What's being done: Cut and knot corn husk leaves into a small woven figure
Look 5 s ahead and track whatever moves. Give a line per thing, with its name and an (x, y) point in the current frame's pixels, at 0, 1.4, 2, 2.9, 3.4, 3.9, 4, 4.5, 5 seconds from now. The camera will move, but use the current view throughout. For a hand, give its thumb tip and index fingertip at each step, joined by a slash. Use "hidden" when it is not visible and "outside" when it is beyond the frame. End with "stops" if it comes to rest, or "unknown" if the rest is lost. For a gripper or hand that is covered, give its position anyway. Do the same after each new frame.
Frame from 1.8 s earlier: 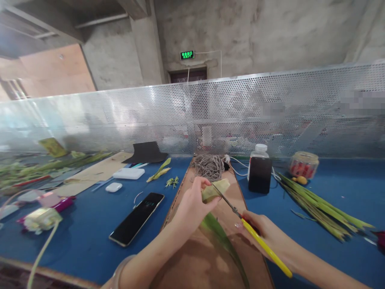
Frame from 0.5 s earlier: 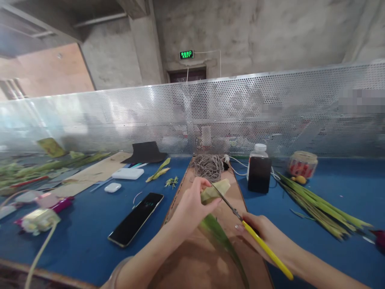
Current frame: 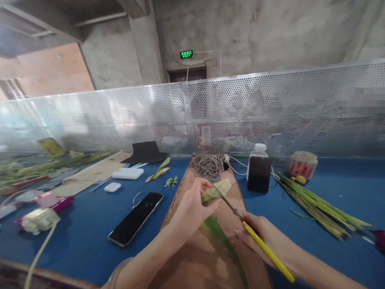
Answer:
red and yellow handled scissors: (248, 227) (252, 228) (251, 231) (255, 231) (258, 233) (254, 225) (251, 225) (242, 232) (246, 238)
long green corn husk leaf: (209, 194) (211, 197) (210, 199) (211, 194) (214, 201) (213, 203) (212, 204) (207, 210) (208, 212)
left hand: (218, 200)/(211, 189) (219, 203)/(211, 190) (220, 204)/(211, 191) (219, 196)/(212, 191) (219, 193)/(214, 199) (221, 192)/(217, 199) (220, 192)/(216, 199) (220, 197)/(215, 203) (221, 200)/(217, 206)

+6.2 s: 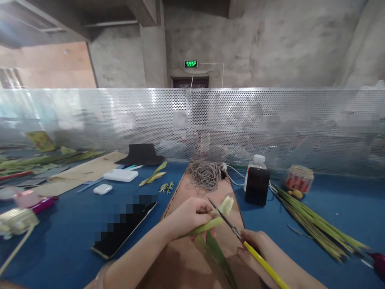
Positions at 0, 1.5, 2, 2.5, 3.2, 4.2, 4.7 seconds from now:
red and yellow handled scissors: (245, 243) (272, 218) (269, 228) stops
long green corn husk leaf: (208, 226) (186, 194) (187, 190) (183, 194) (206, 229) (234, 229) (220, 223)
left hand: (219, 215)/(217, 223) (194, 180)/(192, 185) (190, 178)/(190, 184) (188, 182)/(188, 189) (222, 190)/(217, 186) (227, 218)/(219, 202) (209, 203)/(215, 205)
right hand: (237, 248)/(246, 259) (237, 213)/(232, 209) (187, 183)/(186, 180) (174, 169)/(172, 167) (217, 209)/(220, 215) (239, 208)/(237, 206) (228, 221)/(221, 208)

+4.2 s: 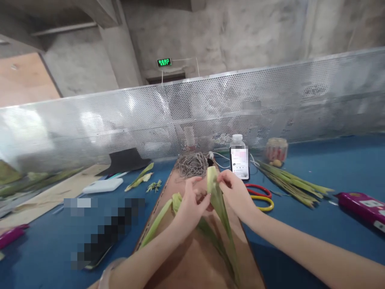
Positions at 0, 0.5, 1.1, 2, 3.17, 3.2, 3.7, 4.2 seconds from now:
long green corn husk leaf: (219, 202) (205, 200) (207, 189) (209, 184) stops
left hand: (211, 194)/(203, 182) (192, 185)/(199, 185) (208, 200)/(206, 177) (211, 206)/(205, 172) (212, 210)/(201, 172) stops
right hand: (221, 182)/(218, 181) (212, 197)/(204, 187) (216, 185)/(208, 175) (214, 184)/(210, 167) (211, 191)/(207, 169) (211, 191)/(206, 170) (213, 194)/(201, 180) (213, 194)/(203, 182)

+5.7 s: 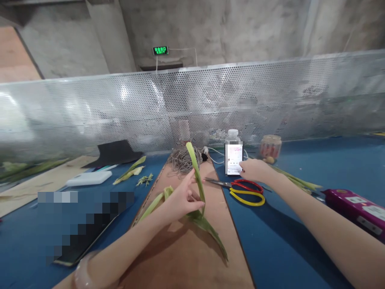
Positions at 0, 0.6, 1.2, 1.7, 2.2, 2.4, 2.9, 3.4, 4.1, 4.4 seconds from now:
long green corn husk leaf: (198, 174) (198, 175) (199, 176) (199, 173) (198, 174) (199, 175) (199, 184) (196, 194) (196, 193) (199, 194)
left hand: (204, 203)/(196, 167) (205, 205)/(196, 168) (206, 206)/(198, 169) (205, 206)/(199, 169) (204, 203)/(195, 169) (202, 198)/(195, 169) (200, 187)/(196, 173) (188, 179)/(178, 163) (191, 181)/(181, 161) (191, 181)/(186, 164)
right hand: (244, 171)/(244, 171) (240, 173)/(241, 172) (238, 178)/(238, 176) (200, 190)/(201, 167) (204, 191)/(195, 177) (206, 189)/(197, 177) (204, 190)/(198, 180) (205, 200)/(197, 183) (203, 197)/(197, 183) (206, 191)/(202, 180)

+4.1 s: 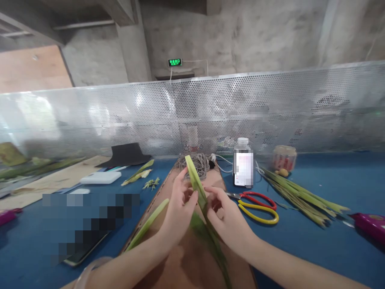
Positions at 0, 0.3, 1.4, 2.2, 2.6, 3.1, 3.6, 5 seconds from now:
long green corn husk leaf: (203, 202) (206, 204) (203, 214) (209, 220) (205, 221) (205, 220) (203, 220) (211, 194)
left hand: (198, 189)/(189, 168) (198, 189)/(193, 171) (209, 209)/(211, 196) (208, 194)/(204, 195) (208, 196)/(204, 187) (214, 208)/(213, 190) (210, 206)/(211, 192) (198, 212)/(195, 205)
right hand: (209, 208)/(203, 192) (213, 201)/(209, 190) (217, 183)/(213, 191) (214, 185)/(216, 179) (213, 189)/(217, 180) (220, 183)/(221, 184) (221, 190)/(219, 187) (234, 173)/(232, 171)

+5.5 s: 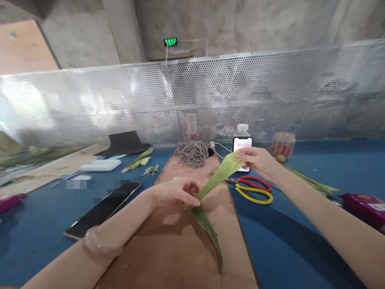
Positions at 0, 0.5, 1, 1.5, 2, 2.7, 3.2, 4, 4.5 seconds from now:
red and yellow handled scissors: (247, 186) (247, 186) (247, 186) (247, 186) (247, 186) (239, 186) (243, 186) (245, 176) (242, 191)
long green corn husk leaf: (215, 181) (217, 181) (219, 182) (221, 182) (221, 179) (192, 157) (197, 162) (189, 161) (192, 158)
left hand: (199, 205)/(199, 196) (207, 206)/(201, 200) (210, 208)/(203, 202) (213, 208)/(205, 201) (218, 205)/(210, 198) (197, 169)/(202, 162) (202, 176)/(207, 162) (188, 163)/(197, 155) (192, 166)/(203, 159)
right hand: (237, 156)/(234, 155) (238, 155)/(237, 153) (239, 154)/(239, 152) (240, 152)/(239, 150) (239, 152)/(235, 143) (235, 182)/(239, 182) (257, 191)/(245, 182) (240, 183)/(246, 176) (236, 197)/(242, 191)

